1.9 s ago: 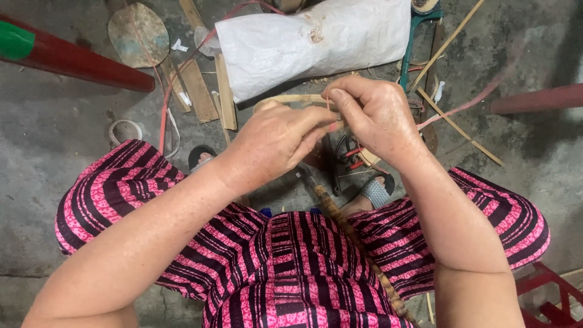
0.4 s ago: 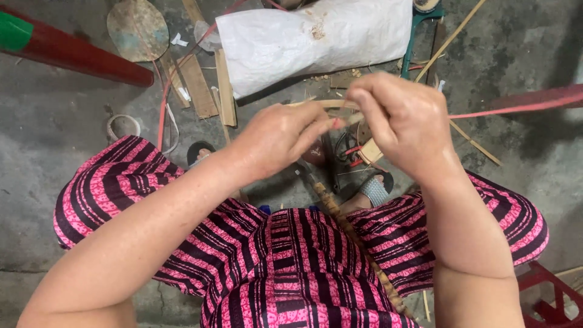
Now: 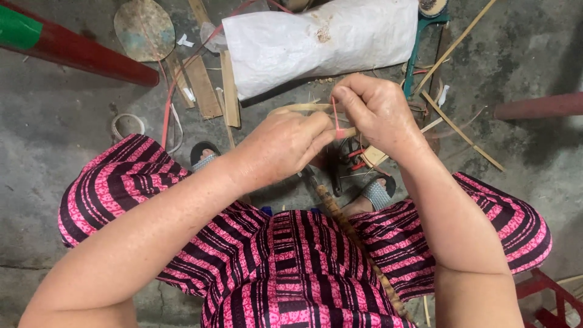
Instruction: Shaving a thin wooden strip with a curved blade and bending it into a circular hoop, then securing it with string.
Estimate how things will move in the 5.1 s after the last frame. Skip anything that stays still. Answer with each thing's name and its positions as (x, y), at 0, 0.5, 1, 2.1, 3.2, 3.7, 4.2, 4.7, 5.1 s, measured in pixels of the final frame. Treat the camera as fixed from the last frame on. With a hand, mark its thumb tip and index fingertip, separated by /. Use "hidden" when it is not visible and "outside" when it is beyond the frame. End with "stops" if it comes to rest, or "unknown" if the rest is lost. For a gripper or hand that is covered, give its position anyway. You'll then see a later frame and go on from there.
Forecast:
bamboo hoop being bound: (317, 118) (316, 114) (316, 104) (317, 109) (294, 109) (314, 99) (322, 95) (321, 119) (319, 117)
pink plastic string: (335, 117) (333, 101) (317, 88) (324, 108) (331, 125) (308, 84) (317, 103) (331, 112) (326, 112)
left hand: (335, 134)/(322, 135) (331, 128)/(338, 116) (304, 86)/(317, 88) (311, 107)/(312, 117) (326, 130)/(325, 122) (293, 77)/(303, 80) (314, 98)/(315, 99) (325, 121)/(324, 121) (323, 119)/(315, 122)
right hand: (340, 90)/(333, 104) (339, 81)/(329, 88) (360, 70)/(361, 59) (333, 115)/(325, 124) (329, 112)/(334, 125) (315, 107)/(321, 77) (324, 120)/(320, 117) (333, 90)/(331, 102) (327, 92)/(325, 103)

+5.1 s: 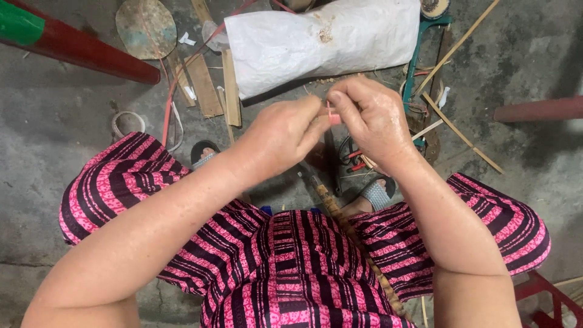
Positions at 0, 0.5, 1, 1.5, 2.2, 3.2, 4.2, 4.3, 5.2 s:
bamboo hoop being bound: (323, 117) (329, 116) (319, 121) (282, 81) (311, 91) (330, 107) (327, 123) (328, 128) (323, 125)
pink plastic string: (331, 112) (332, 111) (321, 125) (290, 50) (298, 89) (328, 110) (354, 129) (356, 126) (342, 118)
left hand: (327, 119)/(319, 122) (325, 120)/(320, 116) (319, 130)/(316, 122) (259, 52)/(261, 60) (285, 61)/(282, 66) (323, 100)/(326, 100) (345, 141)/(339, 149) (349, 150)/(343, 155) (348, 152)/(333, 152)
right hand: (332, 92)/(330, 103) (340, 97)/(333, 106) (320, 121)/(321, 126) (380, 77)/(377, 68) (308, 138)/(301, 111) (347, 136)/(333, 131) (364, 93)/(348, 92) (365, 84)/(353, 82) (342, 98)/(339, 100)

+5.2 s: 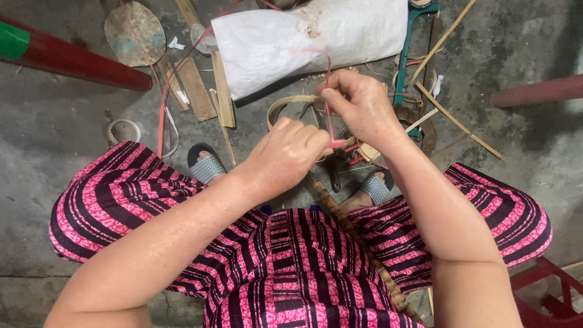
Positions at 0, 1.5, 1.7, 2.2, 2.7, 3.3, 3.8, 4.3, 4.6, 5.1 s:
bamboo hoop being bound: (308, 123) (221, 45) (220, 42) (244, 48) (238, 43) (223, 36) (228, 17) outside outside outside
pink plastic string: (329, 114) (243, 26) (243, 20) (273, 34) (264, 26) (236, 15) outside outside outside outside
tied bamboo hoop: (421, 80) (421, 80) (421, 80) (437, 91) (438, 95) (487, 51) outside stops
teal hacksaw: (414, 64) (417, 56) (418, 57) (462, 71) (471, 110) (471, 103) (467, 91) stops
long-handled curved knife: (334, 210) (334, 210) (334, 210) (334, 210) (334, 210) (334, 210) (334, 210) (327, 188) (354, 188) outside
left hand: (335, 148)/(320, 149) (165, 49)/(177, 38) (162, 41)/(181, 32) (192, 43)/(206, 41) (185, 43)/(199, 34) (167, 32)/(189, 25) (164, 7)/(186, 1) (113, 3)/outside (102, 5)/outside outside
right hand: (327, 94)/(325, 96) (393, 99)/(397, 100) (395, 101)/(401, 100) (425, 109)/(434, 110) (438, 133)/(451, 133) (456, 102)/(455, 105) (381, 78)/(381, 86) (326, 205)/(335, 180) (361, 216)/(348, 201) (550, 148)/(568, 115)

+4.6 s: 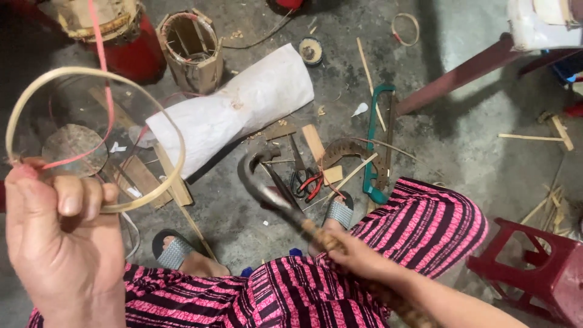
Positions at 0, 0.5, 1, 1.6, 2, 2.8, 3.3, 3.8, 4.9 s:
bamboo hoop being bound: (96, 139) (103, 129) (123, 135) (132, 130) (135, 127) (142, 130) (156, 123) (187, 86) (230, 111)
pink plastic string: (110, 114) (120, 99) (136, 104) (148, 98) (152, 100) (160, 98) (172, 95) (194, 77) (235, 102)
tied bamboo hoop: (405, 29) (405, 29) (405, 29) (405, 29) (405, 29) (405, 29) (405, 29) outside (232, 107)
long-handled curved knife: (314, 232) (450, 107) (424, 79) (404, 105) (407, 154) (389, 127) stops
left hand: (19, 179)/(34, 162) (33, 156)/(47, 147) (67, 156)/(75, 151) (78, 152)/(81, 146) (80, 148)/(86, 146) (93, 147)/(100, 142) (104, 137)/(118, 124) (164, 122)/(170, 117) (198, 144)/(208, 136)
right hand: (332, 254)/(317, 244) (453, 148)/(455, 119) (420, 87)/(419, 89) (407, 105)/(401, 110) (414, 186)/(412, 178) (386, 99)/(386, 90) (334, 85)/(335, 83) outside (238, 170)/(233, 162)

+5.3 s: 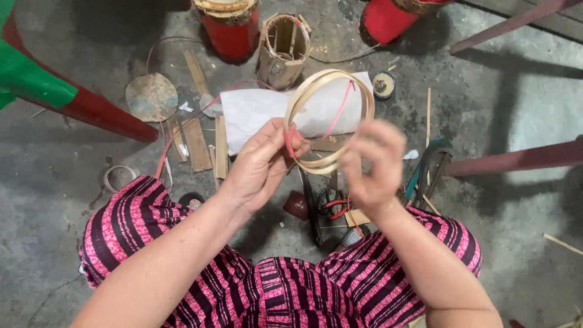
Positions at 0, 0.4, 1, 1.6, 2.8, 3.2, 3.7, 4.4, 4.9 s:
bamboo hoop being bound: (328, 120) (335, 128) (329, 120) (308, 102) (313, 159) (310, 157) (309, 156) (312, 144) (311, 152)
pink plastic string: (337, 114) (341, 119) (322, 114) (280, 121) (309, 162) (308, 165) (305, 167) (304, 146) (306, 155)
tied bamboo hoop: (332, 124) (339, 130) (336, 126) (379, 108) (298, 170) stops
left hand: (281, 126)/(291, 125) (291, 134)/(303, 136) (284, 131)/(301, 128) (273, 117)/(284, 117) (305, 157)/(307, 160) (301, 163)/(309, 165) (298, 164)/(305, 164) (291, 145)/(301, 144) (292, 152)/(300, 127)
right hand: (348, 155)/(345, 140) (380, 119)/(380, 89) (375, 119)/(376, 89) (398, 90)/(400, 70) (308, 164)/(307, 151) (309, 164)/(308, 156) (306, 168)/(302, 160) (301, 164)/(303, 157) (309, 162)/(311, 160)

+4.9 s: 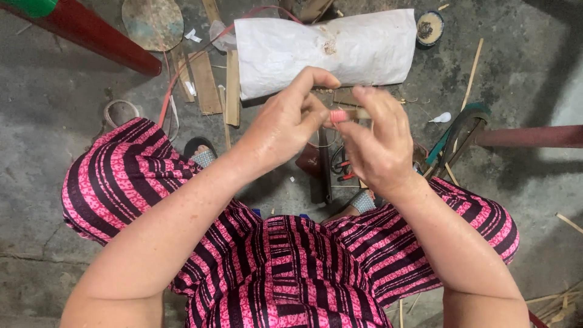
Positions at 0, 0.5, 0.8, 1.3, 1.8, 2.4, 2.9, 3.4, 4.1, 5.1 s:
bamboo hoop being bound: (344, 115) (344, 121) (348, 126) (347, 122) (345, 105) (331, 108) (341, 111) (325, 107) (335, 118) (336, 127)
pink plastic string: (337, 118) (342, 123) (354, 126) (344, 120) (342, 111) (346, 118) (352, 124) (350, 127) (351, 136) (351, 138)
left hand: (322, 113)/(335, 82) (332, 124)/(344, 89) (334, 117)/(342, 146) (334, 121)/(332, 146) (326, 99)/(336, 120) (331, 113)/(325, 124) (333, 119)/(335, 125) (334, 117)/(334, 128) (341, 138)/(330, 146) (339, 136)/(328, 148)
right hand: (341, 126)/(341, 124) (346, 116)/(339, 121) (355, 115)/(352, 115) (351, 121)/(346, 120) (359, 126)/(355, 127) (369, 127)/(353, 127) (376, 124)/(371, 136) (369, 133)/(369, 138) (360, 135)/(361, 136) (358, 131)/(364, 139)

